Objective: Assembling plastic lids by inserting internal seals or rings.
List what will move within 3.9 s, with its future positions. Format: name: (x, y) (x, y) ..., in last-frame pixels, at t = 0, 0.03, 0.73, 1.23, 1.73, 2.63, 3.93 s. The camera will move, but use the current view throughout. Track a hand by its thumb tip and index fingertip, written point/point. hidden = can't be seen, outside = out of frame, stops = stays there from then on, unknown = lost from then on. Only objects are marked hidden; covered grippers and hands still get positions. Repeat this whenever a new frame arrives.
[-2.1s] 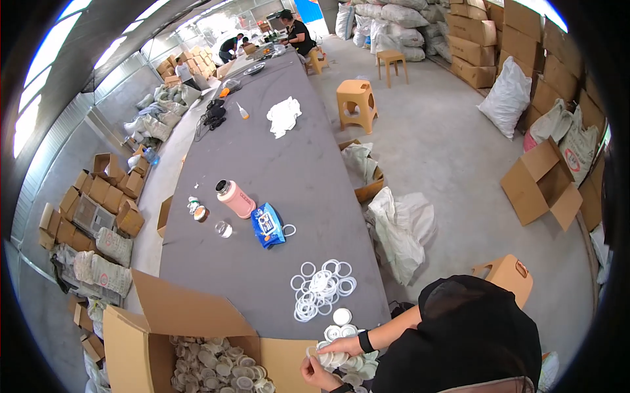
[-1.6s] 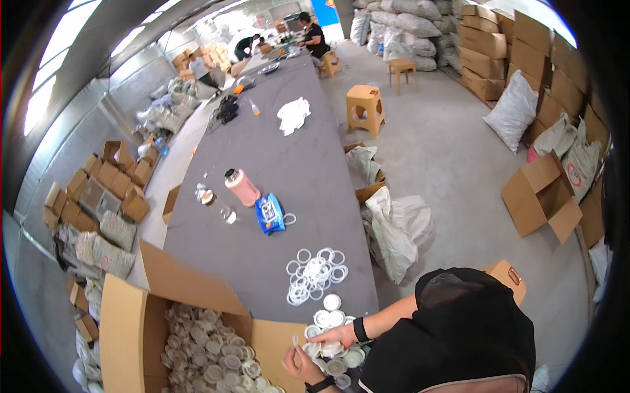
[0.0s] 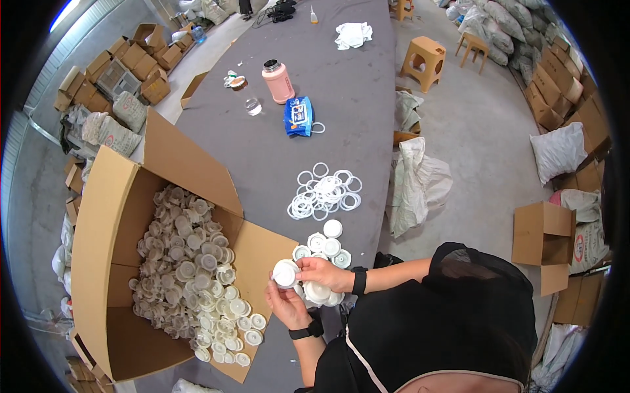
white plastic lid: (285, 273) (285, 273) (300, 298) (303, 287) (317, 273) hidden hidden
white plastic seal ring: (285, 277) (285, 277) (300, 300) (303, 287) hidden hidden hidden
white plastic lid: hidden hidden hidden hidden (304, 252) (310, 242) (287, 292)
white plastic seal ring: hidden hidden hidden hidden hidden (311, 245) (290, 298)
left hand: (269, 284)/(273, 281) (269, 283)/(272, 280) (279, 289)/(278, 283) (284, 285)/(292, 285) (298, 237)/(296, 233) (314, 253)/(311, 249) (273, 301)/(274, 298)
right hand: (297, 275)/(289, 273) (297, 275)/(290, 272) (297, 281)/(297, 293) (303, 274)/(304, 283) (313, 271)/(313, 265) (316, 232)/(312, 228) (295, 282)/(291, 286)

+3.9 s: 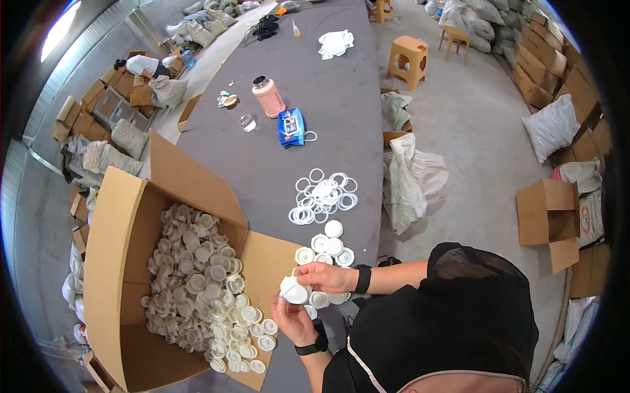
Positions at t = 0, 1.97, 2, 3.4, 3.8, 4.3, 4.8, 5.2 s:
white plastic lid: (292, 289) (311, 287) (310, 288) hidden hidden hidden hidden hidden
white plastic lid: hidden (264, 286) (265, 285) (304, 248) (292, 271) (277, 301) (276, 310) (288, 326)
white plastic seal ring: hidden hidden hidden (304, 250) (291, 274) (277, 303) (276, 313) (290, 327)
left hand: (280, 299)/(280, 296) (264, 293)/(259, 285) (266, 293)/(261, 285) (298, 260)/(298, 259) (289, 287)/(287, 287) (273, 317)/(275, 316) (276, 327)/(276, 327) (272, 334)/(278, 330)
right hand: (299, 278)/(295, 282) (297, 278)/(298, 283) (296, 278)/(297, 285) (315, 240)/(306, 243) (300, 277)/(293, 269) (288, 307)/(278, 299) (289, 316)/(281, 311) (290, 310)/(292, 322)

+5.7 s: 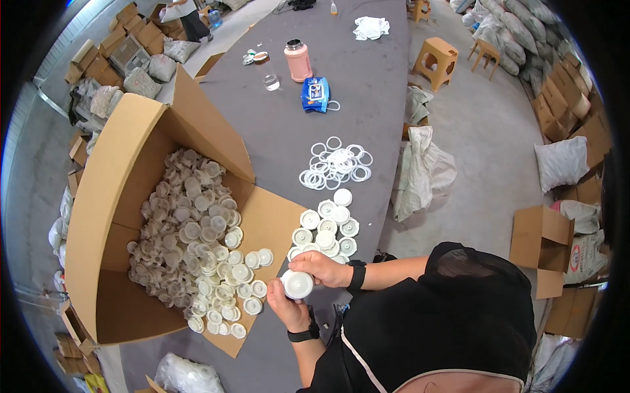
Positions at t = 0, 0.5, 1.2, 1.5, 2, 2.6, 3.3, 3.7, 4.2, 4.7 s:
white plastic lid: (297, 284) (318, 296) hidden hidden hidden hidden hidden hidden hidden hidden
white plastic lid: (252, 260) (252, 258) (318, 219) (346, 200) (342, 196) (305, 222) (292, 264) (308, 284) (312, 285) (314, 296)
white plastic seal ring: hidden hidden hidden (306, 184) (314, 191) (302, 225) (289, 268) (309, 286) (313, 287) hidden
left hand: (272, 280)/(281, 284) (266, 271)/(258, 264) (319, 224)/(309, 213) (311, 190)/(308, 186) (309, 196)/(307, 196) (296, 243)/(294, 238) (278, 277)/(275, 268) (287, 287)/(294, 280) (286, 280)/(294, 283) (275, 268)/(269, 262)
right hand: (291, 263)/(295, 274) (308, 290)/(317, 295) (324, 214)/(321, 221) (355, 198)/(350, 202) (343, 196)/(340, 201) (317, 222)/(313, 226) (305, 263)/(302, 269) (311, 263)/(310, 278) (306, 264)/(307, 277) (310, 295)/(316, 297)

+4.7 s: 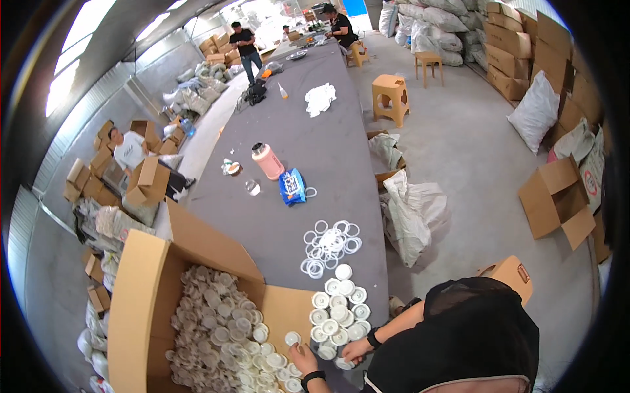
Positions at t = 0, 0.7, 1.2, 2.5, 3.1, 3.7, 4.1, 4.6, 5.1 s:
white plastic lid: (345, 362) (326, 351) hidden hidden hidden hidden hidden hidden hidden
white plastic lid: (292, 339) (291, 337) (337, 282) (322, 295) (307, 336) (300, 350) (318, 369) (323, 371) (348, 369)
white plastic seal ring: hidden hidden hidden (322, 304) (306, 339) (301, 352) (321, 369) (326, 370) hidden
left hand: (304, 349)/(297, 346) (298, 337)/(286, 336) (323, 285)/(317, 282) (323, 308)/(320, 304) (316, 347)/(312, 346) (297, 360)/(297, 355) (292, 371)/(300, 367) (304, 374)/(316, 374) (305, 369)/(301, 371)
right hand: (343, 362)/(349, 362) (332, 352)/(333, 354) (341, 277)/(340, 282) (324, 296)/(325, 303) (312, 339)/(310, 340) (309, 345)/(309, 353) (315, 352)/(322, 364) (311, 353)/(323, 364) (338, 367)/(341, 368)

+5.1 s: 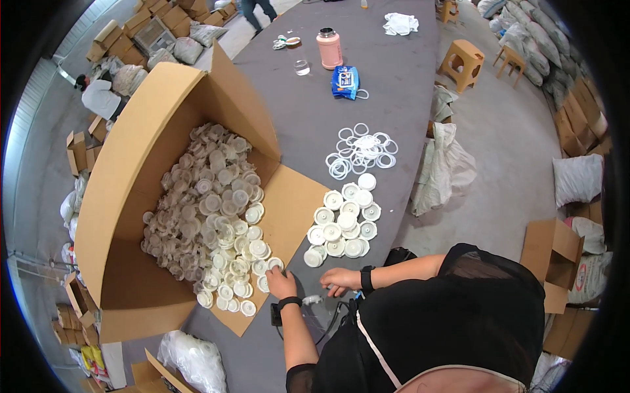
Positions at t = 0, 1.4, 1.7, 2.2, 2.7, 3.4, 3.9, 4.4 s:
olive green jacket: hidden (145, 33) (145, 33) (145, 33) (145, 33) (328, 210) (414, 237) (471, 306)
white plastic lid: (275, 264) (362, 178) (353, 189) (331, 221) (309, 188) hidden hidden hidden
white plastic seal ring: hidden (334, 178) (334, 185) (327, 234) hidden hidden hidden hidden
left hand: (285, 271)/(280, 272) (332, 180)/(329, 181) (329, 194)/(332, 193) (324, 237)/(324, 236) (234, 261)/(247, 245) (229, 266)/(235, 247) (361, 270)/(361, 256) (447, 297)/(450, 290)
right hand: (321, 282)/(321, 284) (366, 180)/(362, 185) (357, 195)/(354, 198) (340, 219)/(337, 223) (314, 191)/(307, 190) (352, 191)/(347, 188) (397, 336)/(396, 333) (350, 368)/(349, 367)

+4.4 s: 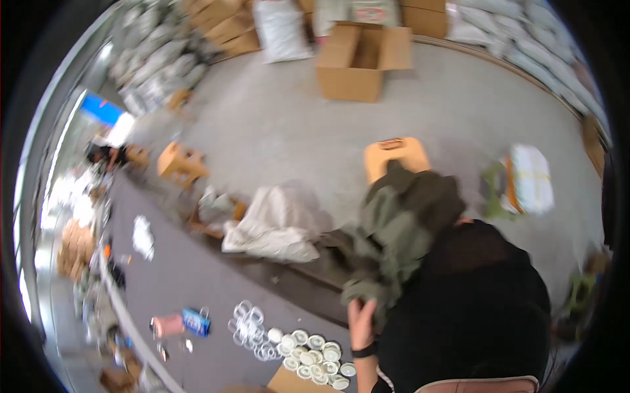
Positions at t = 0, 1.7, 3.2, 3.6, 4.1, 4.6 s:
olive green jacket: (399, 231) (379, 159) (353, 170) (361, 66) (380, 41) (435, 64)
white plastic lid: hidden (366, 207) (355, 249) (352, 253) (351, 266) (358, 297)
left hand: (370, 302)/(366, 291) (366, 229)/(355, 225) (354, 251)/(353, 253) (350, 255)/(350, 258) (349, 268)/(348, 270) (355, 296)/(353, 301)
right hand: (473, 308)/(474, 306) (376, 201)/(374, 205) (356, 148)/(350, 150) (440, 38)/(416, 28) outside (398, 16)/(387, 17)

